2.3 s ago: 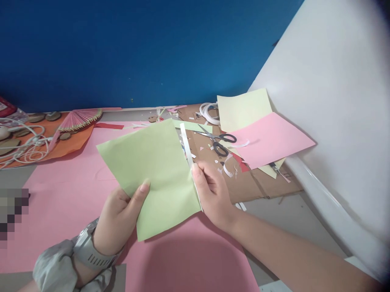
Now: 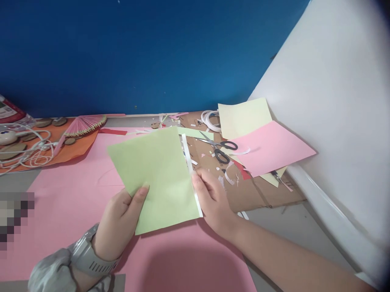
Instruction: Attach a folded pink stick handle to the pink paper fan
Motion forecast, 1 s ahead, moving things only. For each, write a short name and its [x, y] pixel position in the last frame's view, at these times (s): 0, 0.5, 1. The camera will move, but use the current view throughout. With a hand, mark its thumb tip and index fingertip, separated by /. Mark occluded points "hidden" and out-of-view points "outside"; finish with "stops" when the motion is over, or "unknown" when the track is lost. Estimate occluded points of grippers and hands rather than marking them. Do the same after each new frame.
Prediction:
light green paper sheet with white edge strip: [158, 177] [154, 173] [159, 164]
right hand: [195, 174]/[205, 191] [203, 170]/[200, 189] [191, 174]/[200, 190]

